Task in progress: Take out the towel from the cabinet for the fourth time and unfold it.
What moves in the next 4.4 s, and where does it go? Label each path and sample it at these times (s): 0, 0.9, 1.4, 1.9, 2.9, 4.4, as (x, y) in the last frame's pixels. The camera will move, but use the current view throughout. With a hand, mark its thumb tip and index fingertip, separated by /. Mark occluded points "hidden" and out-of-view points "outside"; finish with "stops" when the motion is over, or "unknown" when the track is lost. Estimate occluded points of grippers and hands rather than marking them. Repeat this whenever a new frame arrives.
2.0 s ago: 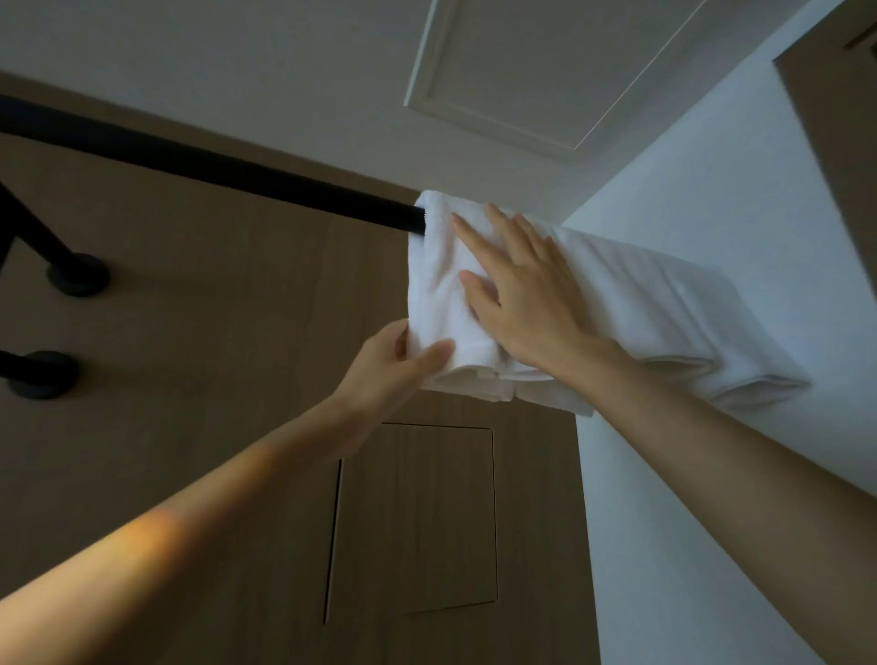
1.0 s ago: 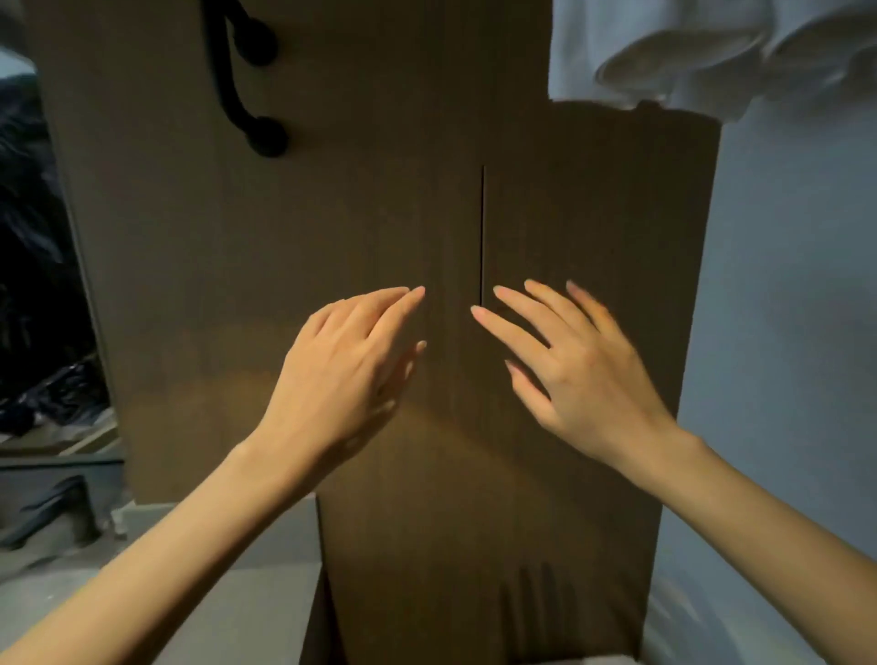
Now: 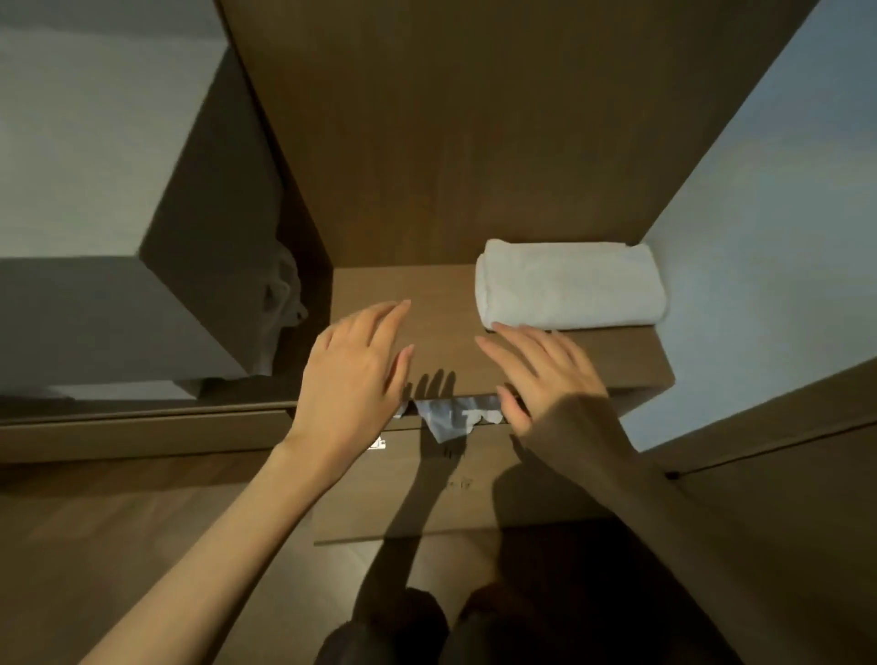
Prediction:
white hand towel: hidden (398, 417) (398, 417) (406, 402) (404, 423) (449, 441)
crumpled white towel: (449, 417) (445, 418) (439, 428) (445, 445) stops
left hand: (412, 344)/(405, 299) (383, 401)/(385, 378) (392, 451)/(403, 427) (417, 435)/(413, 410) (389, 428)/(392, 421) (406, 411)/(413, 399)
right hand: (501, 386)/(487, 338) (435, 426)/(429, 408) (445, 434)/(437, 428) (462, 443)/(457, 435) (462, 457)/(454, 452) (503, 406)/(501, 408)

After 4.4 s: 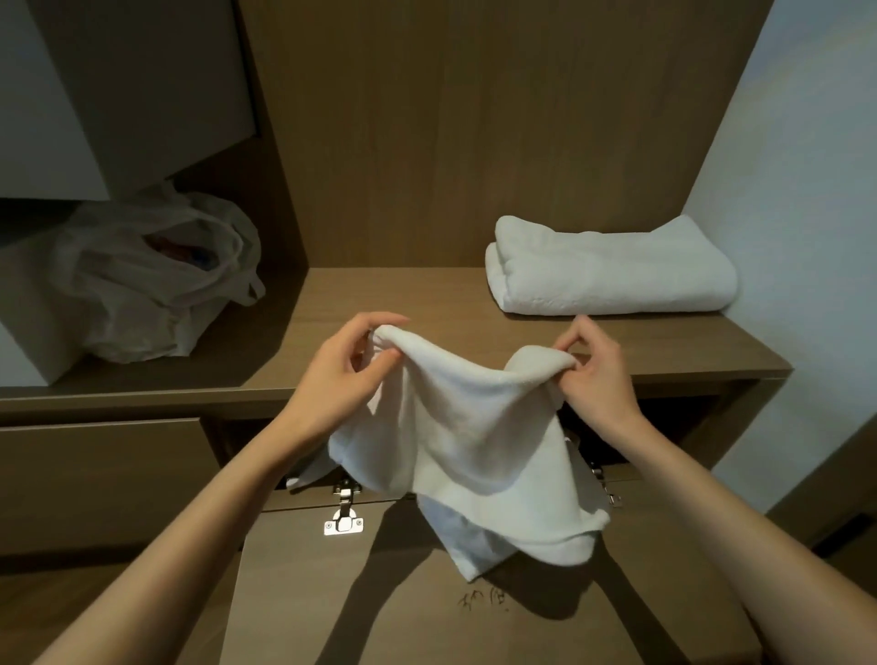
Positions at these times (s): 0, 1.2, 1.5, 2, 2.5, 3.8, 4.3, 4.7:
white hand towel: (473, 439) (624, 493) (565, 418) (521, 349) outside hidden hidden hidden
left hand: (399, 347)/(411, 321) (553, 339)/(553, 349) (543, 271)/(549, 284) (470, 146)/(481, 148) outside unknown
right hand: (558, 371)/(559, 359) (674, 384)/(676, 396) (620, 330)/(619, 329) (548, 188)/(536, 178) outside unknown

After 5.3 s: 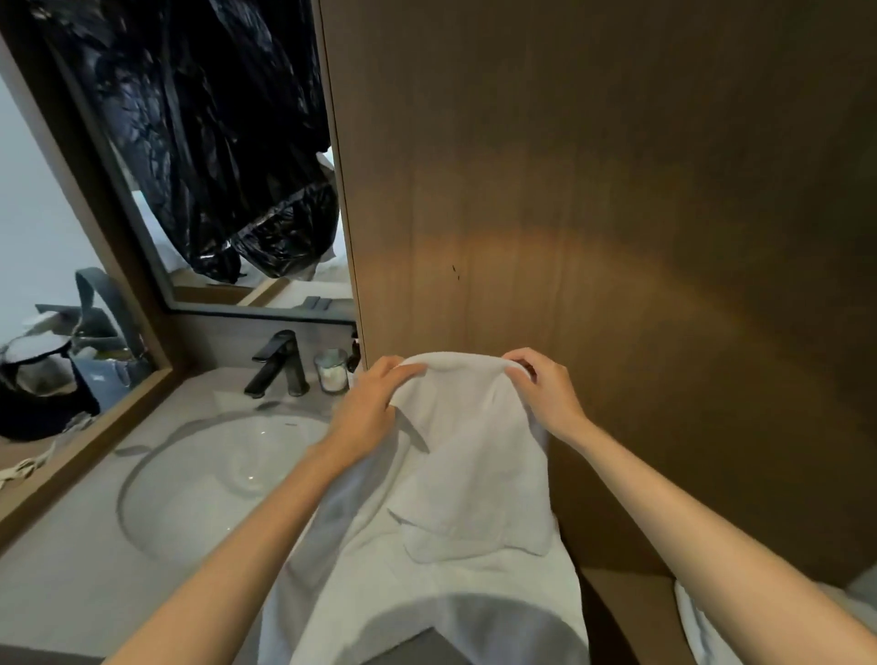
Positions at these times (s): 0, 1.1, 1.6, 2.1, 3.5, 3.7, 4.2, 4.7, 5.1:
white hand towel: (445, 507) (429, 535) (441, 559) outside outside outside outside outside outside
left hand: (376, 407)/(419, 369) (435, 496)/(431, 447) (433, 471)/(439, 463) (514, 451)/(510, 503) outside outside outside outside outside
right hand: (503, 367)/(497, 364) (478, 462)/(476, 476) (586, 400)/(556, 402) outside outside outside unknown

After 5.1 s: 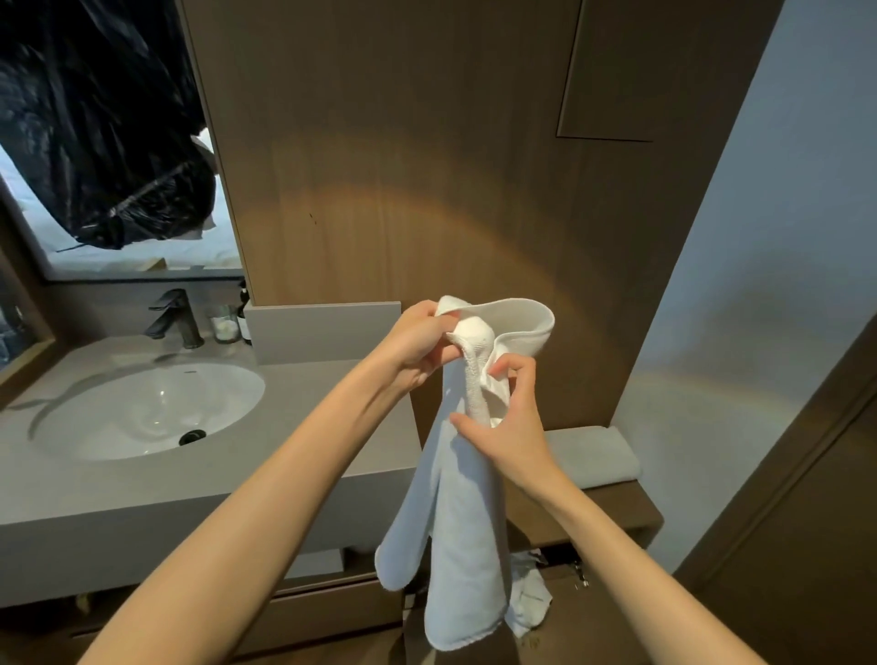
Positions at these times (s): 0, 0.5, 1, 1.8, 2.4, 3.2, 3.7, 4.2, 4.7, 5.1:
white hand towel: (463, 480) (476, 462) (498, 400) (356, 371) (364, 383) (377, 397) (365, 387) (334, 312) (316, 323) (317, 326)
left hand: (461, 327)/(469, 316) (481, 393)/(469, 373) (455, 421)/(454, 424) (318, 283)/(322, 282) (337, 388)/(342, 376) (346, 414)/(350, 384) (331, 364)/(332, 369) (266, 215)/(266, 219) (307, 236)/(307, 243) (319, 245)/(322, 247)
right hand: (450, 415)/(489, 371) (502, 331)/(538, 303) (529, 298)/(560, 264) (406, 269)/(421, 241) (376, 290)/(386, 271) (399, 313)/(401, 296) (402, 287)/(405, 297) (381, 209)/(384, 218) (314, 233)/(318, 242) (325, 236)/(322, 238)

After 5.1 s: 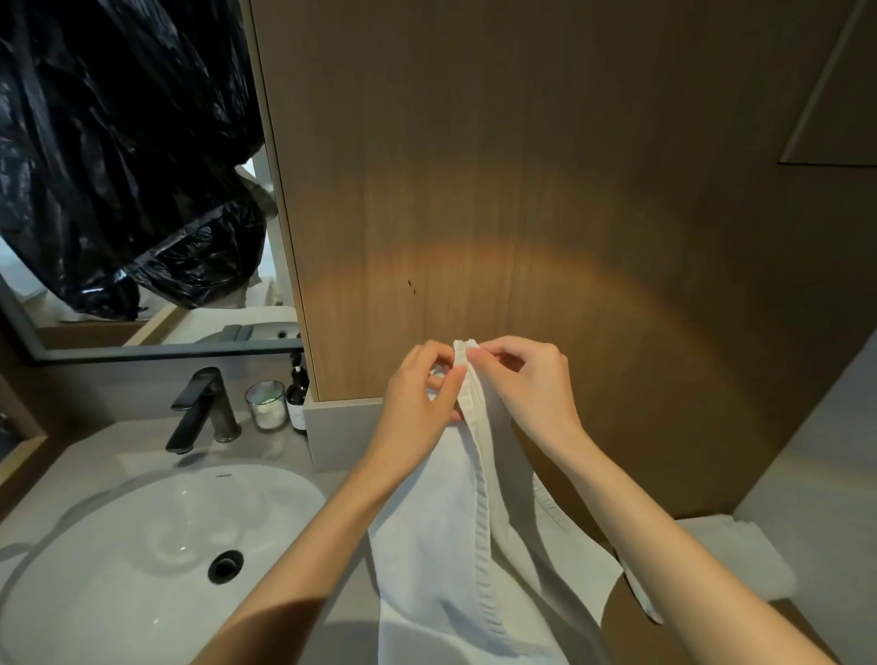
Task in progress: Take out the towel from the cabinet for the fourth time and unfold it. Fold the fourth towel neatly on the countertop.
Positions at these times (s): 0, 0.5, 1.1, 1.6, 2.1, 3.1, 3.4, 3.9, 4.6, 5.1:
white hand towel: (473, 521) (473, 530) (475, 574) (728, 640) outside outside outside (426, 561) (426, 541) (422, 548)
left hand: (462, 363)/(464, 363) (442, 397)/(476, 378) (490, 412)/(507, 395) (661, 529)/(686, 485) (627, 634)/(618, 587) (300, 635)/(294, 651) (243, 567)/(258, 561) (267, 464)/(283, 429) (308, 465)/(317, 445) (320, 462)/(319, 452)
right hand: (470, 345)/(468, 350) (466, 370)/(465, 357) (546, 401)/(535, 382) outside outside (729, 573)/(703, 550) (633, 496)/(620, 484) (565, 412)/(564, 403) (522, 437)/(516, 433) (506, 461)/(508, 445)

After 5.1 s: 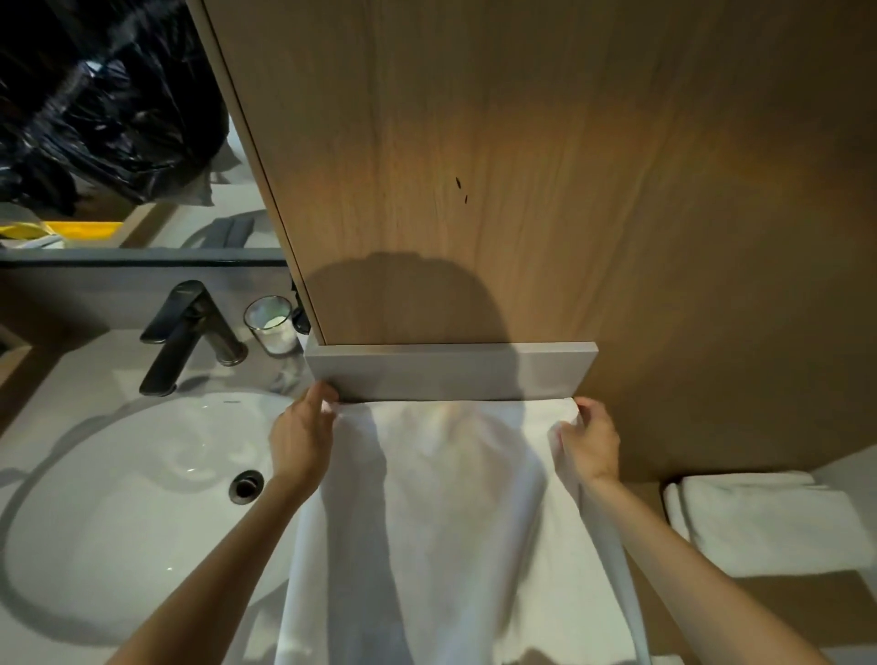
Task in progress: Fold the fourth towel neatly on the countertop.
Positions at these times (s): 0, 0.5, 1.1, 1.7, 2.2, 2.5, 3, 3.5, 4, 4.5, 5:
white hand towel: (452, 528) (458, 558) (450, 582) (468, 616) (456, 588) (455, 585) (452, 582) (454, 582) (465, 597) (461, 587) (461, 587)
left hand: (332, 412)/(330, 402) (415, 567)/(421, 522) (420, 632)/(413, 570) (421, 664)/(416, 569) (425, 631)/(419, 570) (415, 621)/(421, 568) (418, 630)/(420, 569) (418, 631)/(418, 569) (416, 627)/(421, 571) (397, 639)/(395, 581) (386, 647)/(388, 576)
right hand: (567, 427)/(571, 406) (574, 514)/(554, 510) outside outside outside outside outside outside outside outside (441, 651)/(425, 598)

